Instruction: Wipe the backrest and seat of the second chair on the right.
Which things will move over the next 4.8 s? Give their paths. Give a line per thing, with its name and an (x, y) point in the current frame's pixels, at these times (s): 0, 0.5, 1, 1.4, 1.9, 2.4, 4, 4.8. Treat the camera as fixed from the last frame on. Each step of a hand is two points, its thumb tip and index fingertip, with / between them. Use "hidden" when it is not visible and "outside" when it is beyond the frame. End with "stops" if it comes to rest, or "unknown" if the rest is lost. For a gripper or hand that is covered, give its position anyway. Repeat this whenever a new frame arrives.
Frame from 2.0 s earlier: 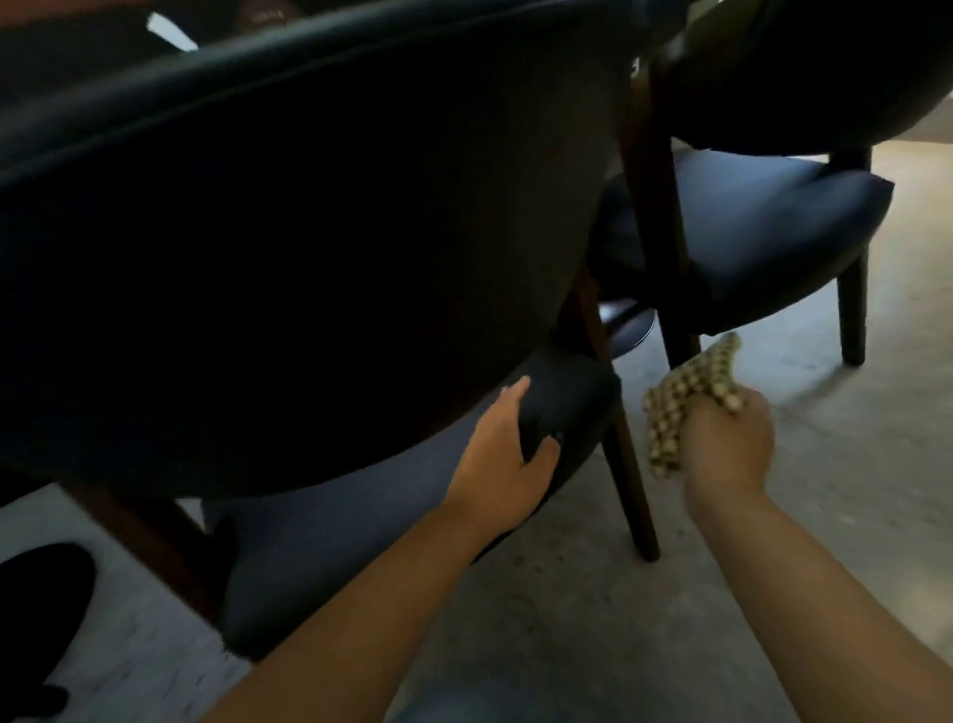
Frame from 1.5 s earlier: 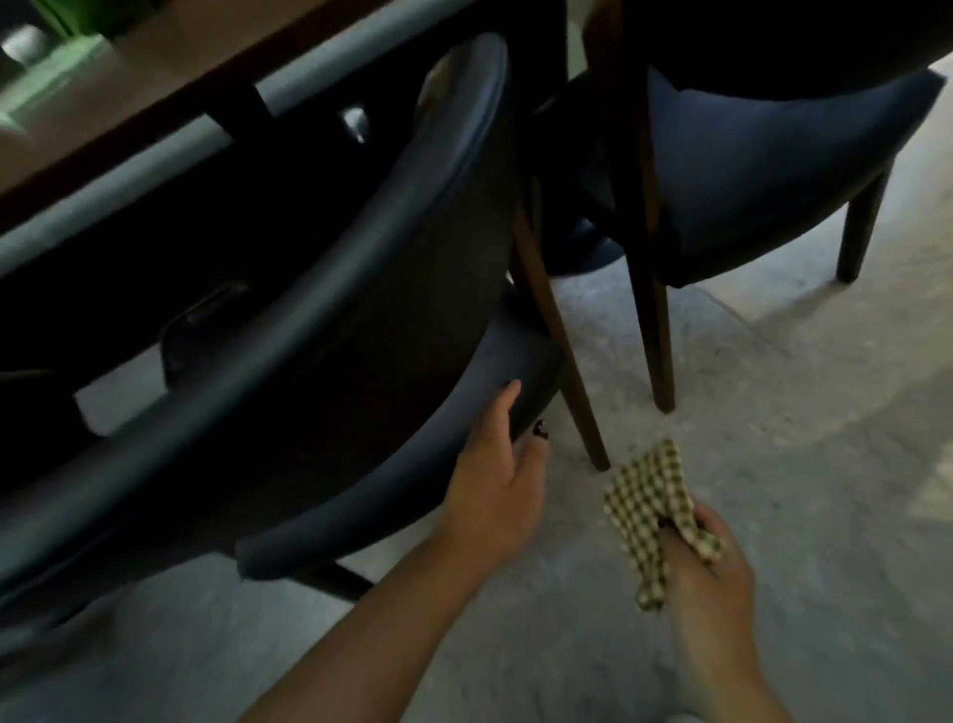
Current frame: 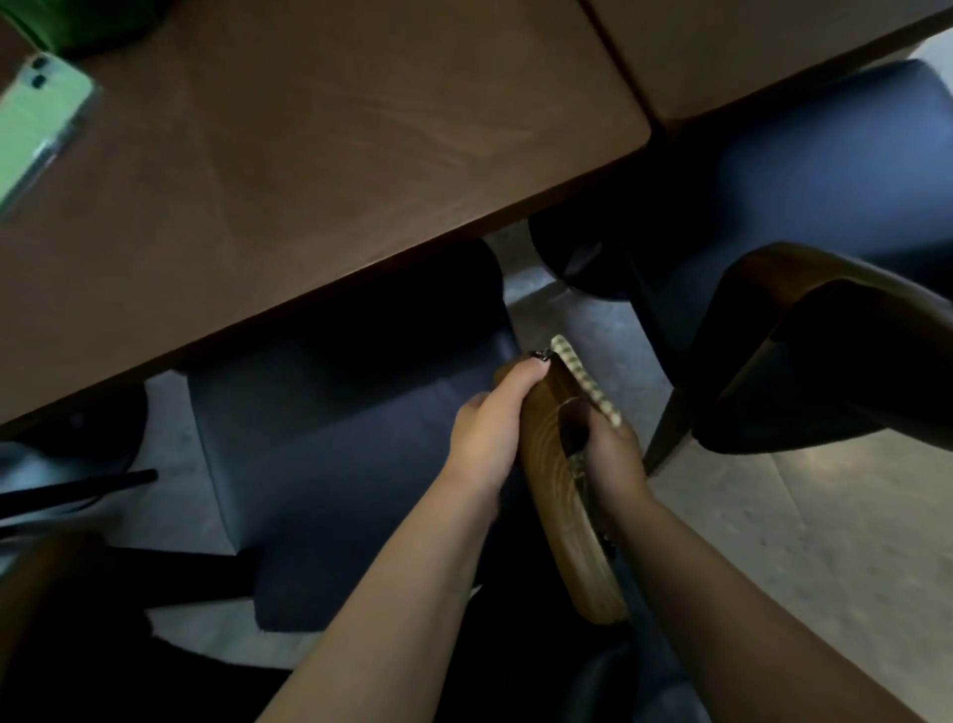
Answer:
green checkered cloth: (587, 382) (538, 438) (582, 497) (627, 513) (556, 462) (518, 317) (495, 567) outside
black padded chair with wooden arms: (343, 507) (313, 544) (353, 566) (393, 529) (384, 502) (384, 502) (324, 607) (335, 655)
right hand: (574, 401)/(557, 393) (524, 457)/(518, 434) (570, 531)/(549, 528) (623, 533)/(614, 535) (553, 468)/(545, 483) (532, 345)/(521, 313) (570, 524)/(544, 555) outside

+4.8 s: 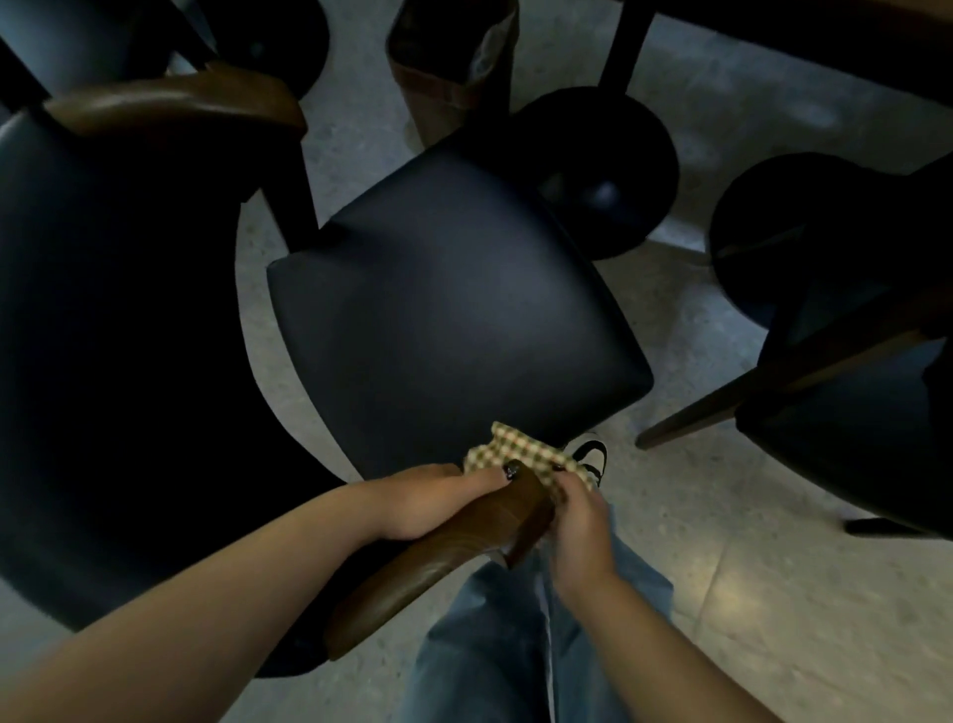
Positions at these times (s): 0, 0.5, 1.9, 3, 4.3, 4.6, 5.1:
green checkered cloth: (524, 452) (634, 274) (549, 211) (529, 174) (640, 319) (601, 231) hidden
black padded chair with wooden arms: (365, 335) (391, 303) stops
left hand: (514, 461)/(497, 515) (507, 307)/(471, 268) (498, 316)/(484, 223) (498, 313)/(482, 218) (507, 309)/(487, 253) (583, 319)/(580, 240) unknown
right hand: (556, 476)/(531, 463) (643, 277)/(628, 265) (573, 243)/(550, 217) (544, 192)/(537, 173) (645, 333)/(626, 303) (626, 246)/(620, 214) unknown

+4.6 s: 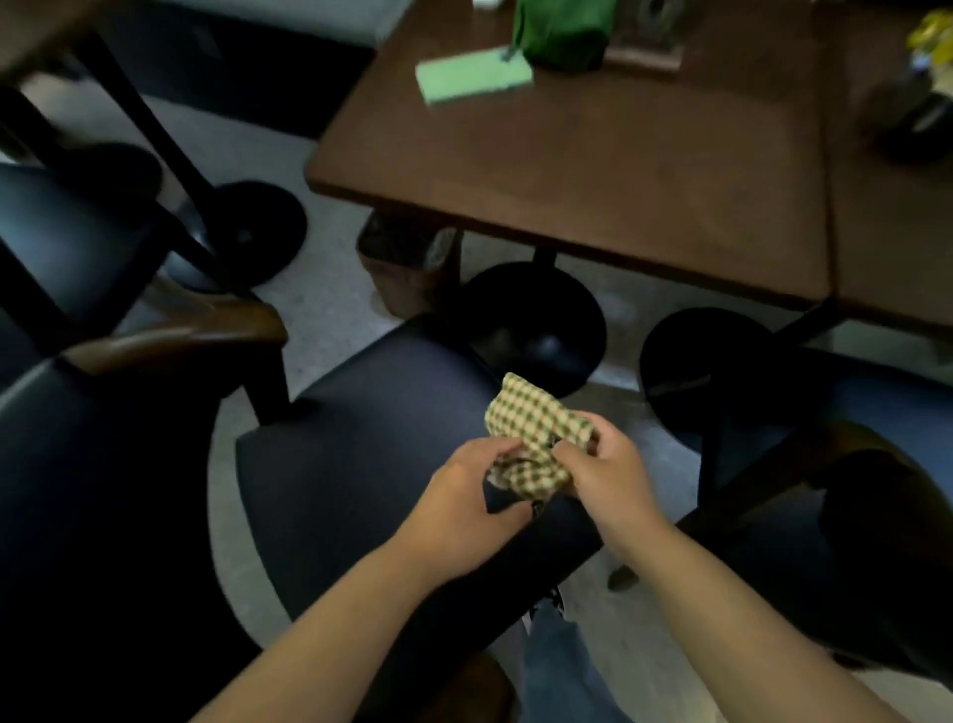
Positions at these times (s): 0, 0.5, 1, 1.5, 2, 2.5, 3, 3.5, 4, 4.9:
green checkered cloth: (533, 432) (614, 535) hidden hidden hidden hidden hidden hidden hidden hidden
left hand: (527, 507)/(519, 438) (538, 488)/(605, 516) unknown
right hand: (554, 443)/(545, 421) (678, 430)/(626, 422) unknown

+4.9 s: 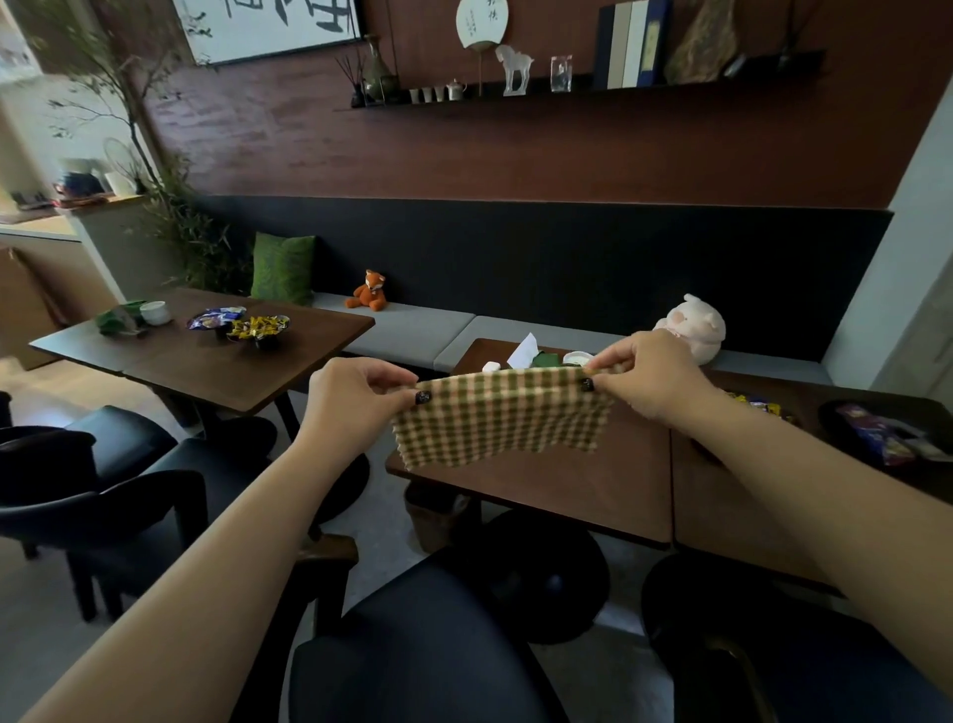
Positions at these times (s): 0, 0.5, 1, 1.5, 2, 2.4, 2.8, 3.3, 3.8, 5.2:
green checkered cloth: (502, 414) (482, 423) (463, 461) (427, 456) (523, 515) (509, 530) (451, 559) (500, 565) (435, 541) outside
left hand: (417, 391)/(416, 378) (401, 408)/(404, 406) (448, 413)/(430, 374) (407, 413)/(406, 402) (482, 424)/(508, 415) (485, 506)/(482, 439) (421, 528)/(414, 502) (428, 586)/(421, 571) (427, 692)/(420, 616) (426, 695)/(424, 613)
right hand: (592, 374)/(585, 368) (553, 399)/(529, 398) (484, 481)/(475, 469) (490, 533)/(472, 534) (494, 437)/(500, 402) (480, 455)/(486, 430) (452, 551)/(454, 536) (504, 555)/(495, 557) (450, 551)/(439, 535) outside/(550, 722)

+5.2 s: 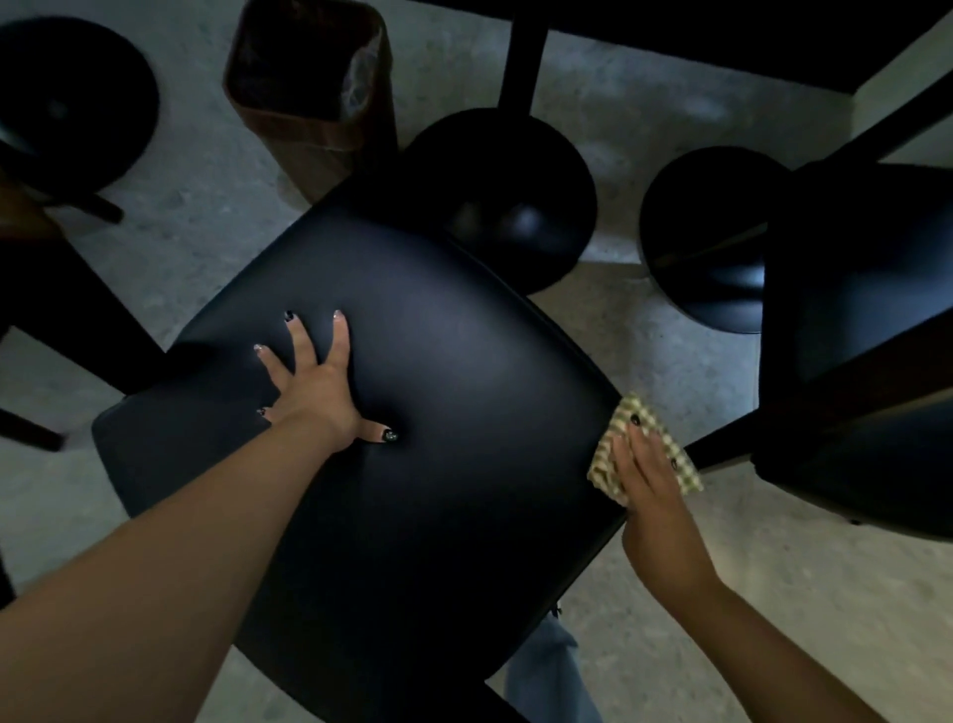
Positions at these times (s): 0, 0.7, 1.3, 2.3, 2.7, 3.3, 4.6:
green checkered cloth: (640, 450) (363, 213) (609, 447) (340, 225) (505, 392) (418, 385) (561, 552)
left hand: (392, 442)/(343, 313) (393, 435)/(342, 315) (393, 438)/(343, 313) (350, 469)/(285, 362) (354, 473)/(287, 363) (351, 473)/(281, 363) (299, 523)/(236, 411)
right hand: (651, 519)/(619, 432) (342, 237)/(306, 208) (623, 500)/(567, 444) (307, 257)/(271, 230) (513, 453)/(463, 413) (456, 434)/(404, 375) (594, 616)/(525, 545)

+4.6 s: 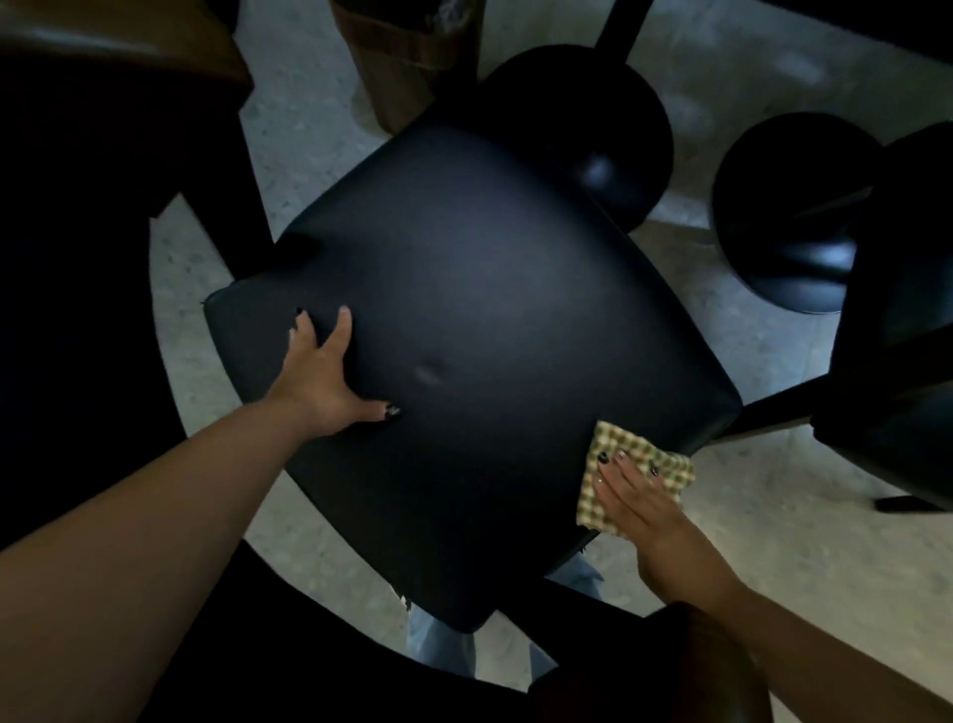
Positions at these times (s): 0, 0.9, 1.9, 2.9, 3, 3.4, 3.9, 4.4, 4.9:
green checkered cloth: (628, 474) (455, 304) (340, 218) (577, 508) (535, 456) (335, 260) (359, 341) (461, 467) (241, 307)
left hand: (393, 413)/(340, 304) (392, 431)/(337, 323) (390, 431)/(334, 323) (385, 433)/(331, 320) (385, 432)/(327, 322) (386, 430)/(302, 367) (367, 441)/(290, 458) (336, 514)/(345, 526) (472, 412)/(413, 474)
right hand: (655, 532)/(593, 465) (456, 342)/(417, 310) (351, 262)/(312, 204) (628, 551)/(548, 503) (590, 489)/(509, 447) (374, 278)/(310, 253) (405, 355)/(361, 355) (514, 455)/(457, 473) (277, 337)/(230, 336)

